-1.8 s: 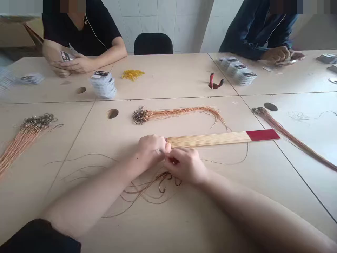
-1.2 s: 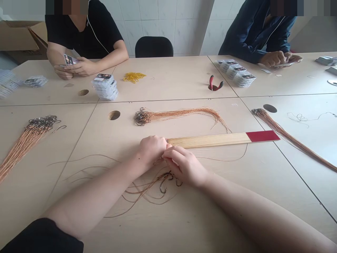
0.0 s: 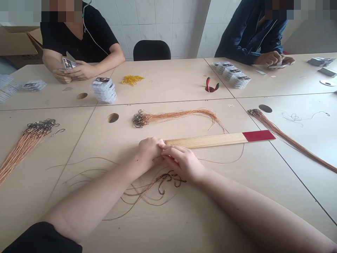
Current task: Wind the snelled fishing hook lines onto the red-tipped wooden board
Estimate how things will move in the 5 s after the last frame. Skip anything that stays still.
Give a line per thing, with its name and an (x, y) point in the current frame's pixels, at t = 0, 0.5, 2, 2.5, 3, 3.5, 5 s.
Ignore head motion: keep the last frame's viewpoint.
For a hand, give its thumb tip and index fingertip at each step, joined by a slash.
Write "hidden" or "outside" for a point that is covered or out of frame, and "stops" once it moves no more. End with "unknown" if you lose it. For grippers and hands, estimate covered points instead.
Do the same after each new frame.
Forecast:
snelled hook with copper-colored line: (213, 162) (212, 163) (212, 161) (207, 151) (179, 113) (182, 112) hidden
left hand: (162, 151)/(160, 151) (163, 151)/(160, 152) (169, 139)/(168, 139) (172, 140)/(169, 141) (135, 115)/(135, 119) (135, 119)/(135, 121) (172, 149)/(175, 140)
right hand: (167, 157)/(164, 158) (167, 157)/(163, 159) (178, 146)/(171, 145) (180, 135)/(175, 134) (217, 113)/(212, 110) (230, 111)/(226, 109) (185, 170)/(179, 175)

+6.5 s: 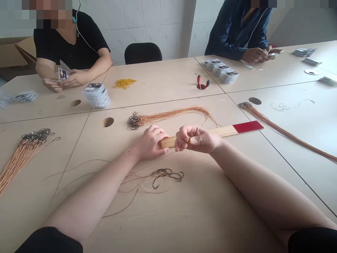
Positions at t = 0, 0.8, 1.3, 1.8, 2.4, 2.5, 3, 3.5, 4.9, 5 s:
red-tipped wooden board: (216, 133) (209, 133) (210, 132) (211, 131) stops
snelled hook with copper-colored line: (171, 155) (231, 109) (196, 141) (197, 139) (196, 138) stops
left hand: (168, 150)/(169, 140) (166, 146)/(166, 136) (168, 146)/(169, 132) (164, 141)/(170, 133) (162, 140)/(169, 132) (162, 140)/(169, 131) (163, 139)/(170, 132) (163, 139)/(170, 132) (162, 141)/(168, 134) (161, 141)/(168, 134)
right hand: (190, 141)/(189, 142) (239, 79)/(233, 80) (174, 135)/(169, 137) (175, 133)/(170, 134) (173, 136)/(165, 134) (173, 137)/(165, 133) (173, 137)/(166, 134) (173, 137)/(166, 134) (175, 142)/(166, 133) (174, 142)/(166, 134)

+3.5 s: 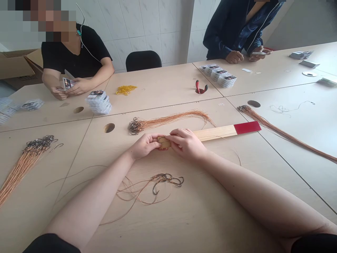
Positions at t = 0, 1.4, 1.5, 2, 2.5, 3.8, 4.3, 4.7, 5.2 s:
red-tipped wooden board: (210, 134) (209, 134) (208, 134) (206, 136) (205, 136) (206, 132) (204, 133) stops
left hand: (163, 144)/(169, 137) (162, 146)/(168, 138) (161, 146)/(167, 139) (158, 147)/(165, 145) (157, 149)/(163, 146) (157, 156)/(155, 159) (155, 153)/(152, 157) (156, 153)/(154, 156) (157, 153)/(155, 154)
right hand: (173, 142)/(165, 139) (175, 147)/(166, 138) (174, 147)/(166, 139) (172, 147)/(165, 140) (172, 146)/(164, 140) (174, 148)/(168, 150) (173, 148)/(167, 147) stops

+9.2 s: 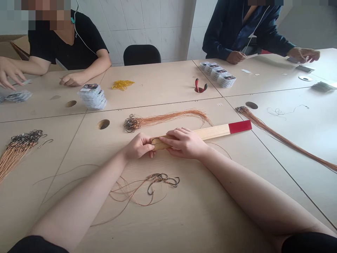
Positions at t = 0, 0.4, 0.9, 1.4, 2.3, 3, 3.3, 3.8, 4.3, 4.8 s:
red-tipped wooden board: (202, 134) (202, 134) (201, 134) (202, 135) (230, 134) (235, 158) (232, 156) (229, 148) (201, 137) (202, 136)
snelled hook with copper-colored line: (190, 141) (190, 141) (190, 141) (191, 142) hidden (209, 152) (198, 160) (194, 159) (189, 145) (190, 145)
left hand: (154, 148)/(154, 155) (154, 148)/(154, 155) (154, 148)/(154, 156) (153, 149)/(153, 156) (145, 180)/(140, 187) (155, 168)/(155, 179) (163, 154)/(161, 159) (161, 149)/(161, 159) (157, 152)/(158, 159) (158, 152)/(160, 158)
right hand: (170, 147)/(161, 139) (169, 148)/(161, 139) (170, 147)/(161, 139) (170, 148)/(161, 140) (175, 169)/(183, 173) (187, 170)/(164, 153) (183, 158)/(172, 154) (182, 154)/(171, 151) (172, 149)/(162, 141) (170, 152)/(164, 142)

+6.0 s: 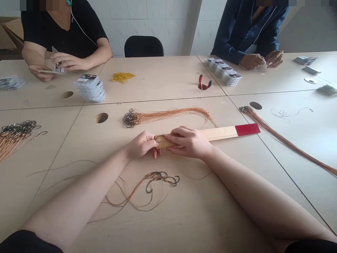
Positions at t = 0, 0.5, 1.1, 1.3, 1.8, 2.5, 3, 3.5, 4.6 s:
red-tipped wooden board: (207, 135) (208, 134) (208, 134) (208, 134) (208, 135) (211, 135) (210, 144) (208, 141) (208, 140)
snelled hook with copper-colored line: (193, 142) (193, 143) (193, 142) (193, 142) (193, 142) (211, 147) (193, 151) (191, 145) (191, 145)
left hand: (160, 145)/(160, 154) (160, 145)/(160, 153) (159, 146)/(160, 153) (159, 146)/(160, 153) (159, 146)/(160, 153) (153, 145)/(159, 155) (156, 146)/(161, 149) (154, 145)/(166, 137) (160, 145)/(168, 140)
right hand: (170, 148)/(165, 138) (170, 147)/(165, 136) (170, 148)/(165, 137) (169, 148)/(166, 137) (170, 147)/(165, 137) (199, 149)/(186, 126) (177, 161)/(166, 140) (168, 149)/(163, 138) (167, 148)/(163, 137)

